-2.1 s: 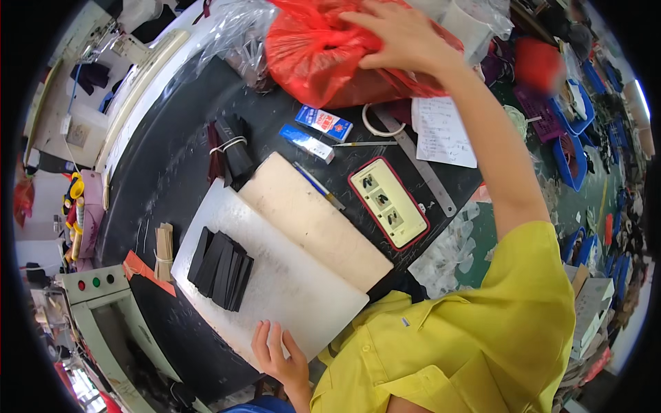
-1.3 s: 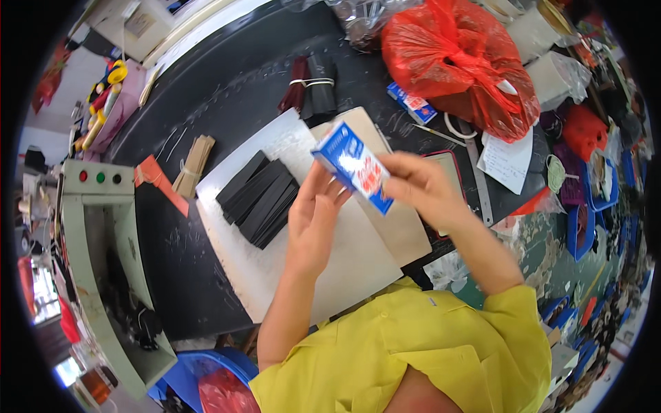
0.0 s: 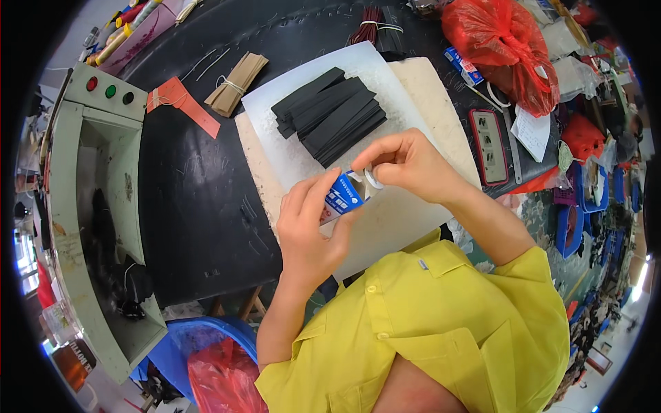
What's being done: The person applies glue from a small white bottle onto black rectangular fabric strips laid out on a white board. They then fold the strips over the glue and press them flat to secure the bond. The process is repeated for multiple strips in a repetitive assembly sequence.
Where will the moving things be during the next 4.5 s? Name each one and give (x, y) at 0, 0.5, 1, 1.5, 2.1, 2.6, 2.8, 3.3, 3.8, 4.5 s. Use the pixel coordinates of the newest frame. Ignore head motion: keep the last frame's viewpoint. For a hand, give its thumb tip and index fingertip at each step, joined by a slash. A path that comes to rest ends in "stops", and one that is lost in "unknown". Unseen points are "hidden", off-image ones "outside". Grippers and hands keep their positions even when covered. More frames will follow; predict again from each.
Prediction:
blue and white glue box: (341, 196) (355, 178) (402, 116) (407, 95) (410, 60) (365, 63) (365, 63) (365, 57) (429, 47) (429, 47)
small white glue bottle: hidden hidden hidden hidden (445, 104) (371, 143) (373, 182) (361, 175) (384, 167) (380, 180)
small white bottle cap: hidden hidden hidden hidden (432, 87) (344, 141) (351, 142) (370, 145) (392, 148) (435, 120)
left hand: (347, 210)/(334, 172) (363, 194)/(353, 152) (402, 127)/(420, 89) (409, 95)/(430, 78) (411, 60)/(433, 45) (378, 150)/(376, 137) (378, 187)/(375, 172) (367, 181)/(361, 166) (391, 178)/(381, 165) (384, 183)/(387, 168)
right hand: (376, 175)/(352, 172) (404, 180)/(382, 173) (420, 114)/(406, 102) (422, 102)/(412, 92) (449, 115)/(442, 110) (413, 87)/(415, 77) (395, 68)/(398, 67) (381, 77)/(384, 51) (387, 154)/(382, 154) (455, 127)/(461, 110)

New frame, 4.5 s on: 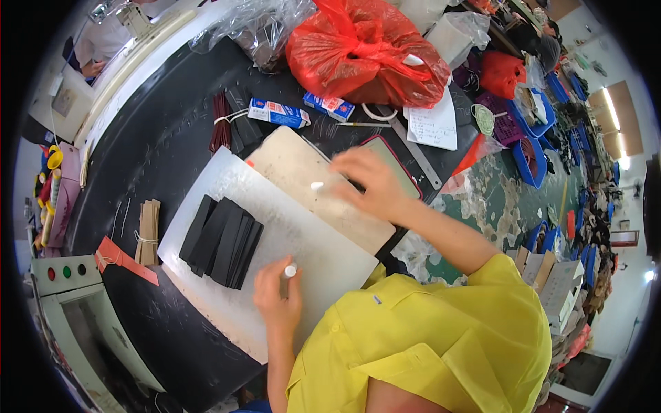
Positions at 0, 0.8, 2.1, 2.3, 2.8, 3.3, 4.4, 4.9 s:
red plastic bag: (367, 56) (252, 27) (114, 203) stops
small white glue bottle: (289, 273) (307, 254) (268, 277) (271, 277) (282, 273) hidden (304, 272) (288, 278)
small white bottle cap: (317, 186) (289, 132) stops
tiny orange pin: (251, 163) (251, 163) (251, 163) (251, 163) hidden hidden hidden (278, 221)
phone in red case: (393, 165) (393, 165) (411, 144) (444, 123) (431, 107) (438, 117) stops
left hand: (296, 272)/(289, 262) (310, 258)/(302, 250) (278, 279)/(271, 267) (279, 276)/(272, 266) (295, 272)/(284, 264) (317, 272)/(309, 263) (312, 271)/(301, 262) (298, 281)/(288, 263)
right hand: (337, 186)/(334, 167) outside (406, 173)/(427, 137) (435, 146)/(454, 116) (419, 127)/(431, 98) (307, 276)/(301, 267) (255, 166)/(251, 165) (289, 220)/(276, 217)

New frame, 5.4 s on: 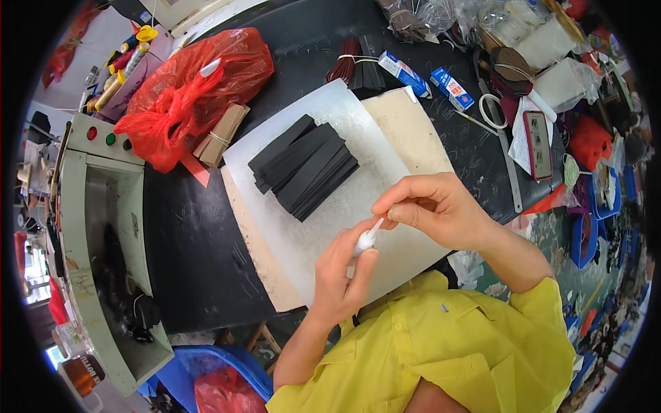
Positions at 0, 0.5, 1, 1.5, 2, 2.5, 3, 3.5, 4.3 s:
small white glue bottle: (366, 241) (373, 238) (384, 240) (398, 249) (402, 234) (408, 235) (433, 221) (451, 198) (453, 169)
tiny orange pin: (386, 215) (394, 215) (408, 216) hidden hidden hidden (457, 210) (460, 192) (458, 157)
left hand: (372, 251)/(373, 223) (378, 249)/(378, 222) (389, 246)/(391, 227) (403, 255)/(410, 246) (408, 238)/(408, 230) (412, 241)/(413, 230) (435, 231)/(437, 218) (451, 206)/(454, 192) (454, 175)/(454, 156)
right hand: (391, 212)/(375, 209) (401, 213)/(383, 214) (410, 220)/(398, 213) (421, 245)/(421, 233) (420, 223)/(423, 220) (429, 231)/(441, 217) (458, 222)/(468, 211) (476, 163)/(478, 163) (497, 126)/(496, 133)

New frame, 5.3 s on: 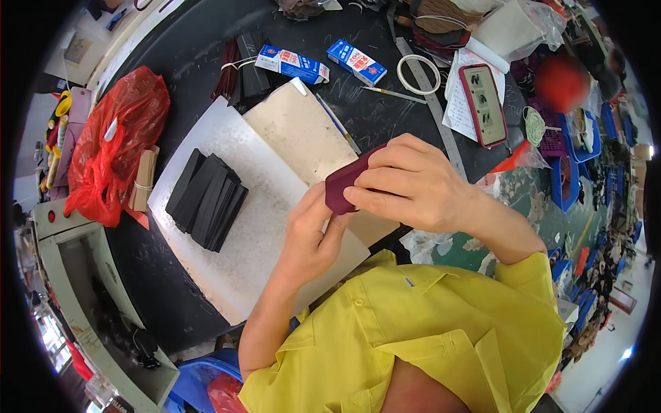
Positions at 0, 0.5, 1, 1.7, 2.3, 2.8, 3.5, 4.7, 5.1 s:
small white glue bottle: hidden hidden hidden (325, 163) (293, 128) (291, 135) stops
maroon fabric scrap: (349, 184) (370, 178) (369, 184) (388, 95) (401, 118) stops
bundle of tan strips: (144, 180) (144, 180) (144, 180) (144, 180) (144, 180) (144, 180) (144, 180) (194, 98) (183, 108)
tied bundle of black and maroon strips: (241, 69) (241, 69) (241, 69) (241, 69) (241, 69) (241, 69) (256, 76) (285, 43) (285, 43)
stack of black fabric strips: (207, 199) (207, 199) (207, 199) (207, 199) (207, 199) (207, 199) (207, 199) (207, 199) (207, 185)
left hand: (349, 209)/(355, 191) (348, 187)/(350, 172) (349, 195)/(357, 181) (340, 168)/(346, 148) (231, 273)/(207, 256) (214, 260)/(187, 241) (159, 214)/(141, 200) (192, 118)/(178, 91) (204, 203)/(173, 177)
right hand: (374, 207)/(357, 193) (370, 183)/(369, 170) (372, 184)/(375, 176) (397, 111)/(388, 98) (295, 140)/(297, 124) (322, 192)/(319, 163) (296, 62)/(239, 58) (348, 135)/(339, 120) (255, 197)/(234, 179)

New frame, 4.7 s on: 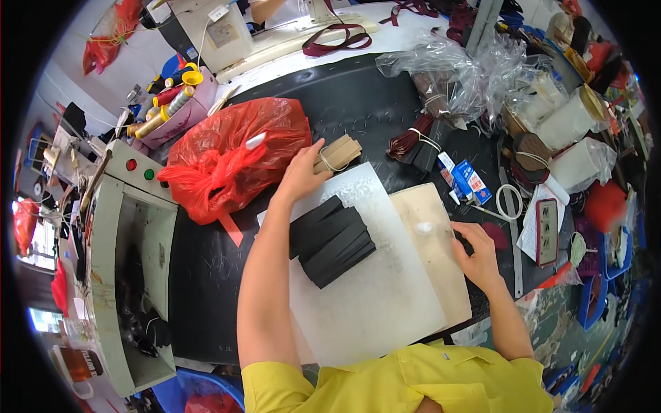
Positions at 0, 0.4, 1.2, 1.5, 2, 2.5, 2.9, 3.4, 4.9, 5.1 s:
stack of black fabric strips: (333, 241) (335, 238) (337, 244) (324, 226) (327, 230) (331, 226) (331, 226) (331, 226) (331, 226) (324, 220)
black fabric strip: hidden hidden hidden hidden hidden (368, 293) (389, 328) stops
left hand: (325, 171)/(320, 141) (319, 251)/(298, 216) (329, 323)/(322, 298) (340, 273)/(335, 248) (340, 297)/(328, 271) (339, 288)/(340, 279) (362, 320)/(366, 307) (335, 306)/(336, 296) (337, 284)/(339, 272) (316, 269)/(317, 255)
right hand: (455, 239)/(455, 226) (376, 265)/(369, 245) (401, 281)/(400, 258) (373, 249)/(362, 234) (374, 267)/(363, 258) (392, 296)/(384, 289) (403, 306)/(398, 298) (378, 267)/(365, 262) (386, 257)/(375, 254) (370, 237)/(365, 234)

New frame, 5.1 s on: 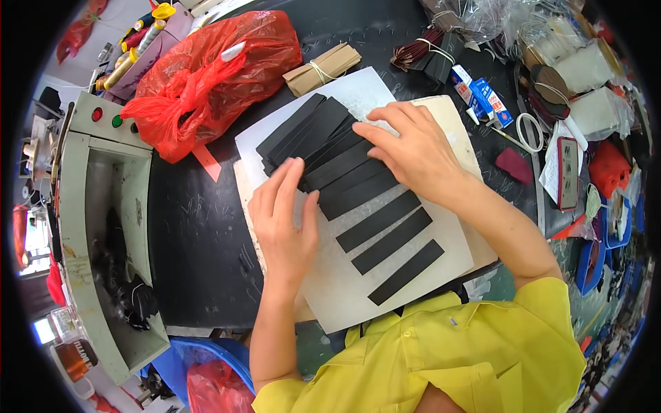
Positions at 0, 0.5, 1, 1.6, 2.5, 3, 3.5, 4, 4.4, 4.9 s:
small white glue bottle: (444, 144) (444, 144) (444, 144) (465, 185) (505, 216) (450, 260) (438, 255) (442, 242) (423, 237) (417, 216)
white board: (351, 201) (351, 201) (351, 201) (360, 205) (360, 213) stops
stack of black fabric strips: (318, 142) (333, 146) stops
black fabric strip: (406, 272) (406, 272) (406, 272) (406, 272) (406, 272) (406, 272) (419, 259) stops
black fabric strip: (391, 241) (391, 241) (391, 241) (391, 241) (391, 241) (391, 241) (391, 241) (391, 241) (411, 231) (405, 240)
black fabric strip: (378, 221) (378, 221) (389, 217) (398, 219) (398, 219) (398, 219) (398, 219) (398, 219) (398, 219) (396, 211)
black fabric strip: (359, 194) (366, 196) (374, 199) stops
left hand: (310, 197)/(310, 176) (372, 261)/(354, 220) (390, 307)/(365, 247) (287, 277)/(265, 221) (431, 302)/(412, 264) (401, 308)/(403, 302) (408, 301)/(405, 288) (410, 305)/(401, 286) (409, 288)/(396, 265) (404, 276)/(382, 242)
right hand: (379, 153)/(373, 148) (421, 210)/(400, 198) (451, 166)/(465, 134) (457, 189)/(448, 174) (494, 223)/(488, 205) (468, 266)/(462, 250) (462, 273)/(453, 254) (468, 259)/(454, 234) (454, 256)/(438, 230) (450, 232)/(434, 207)

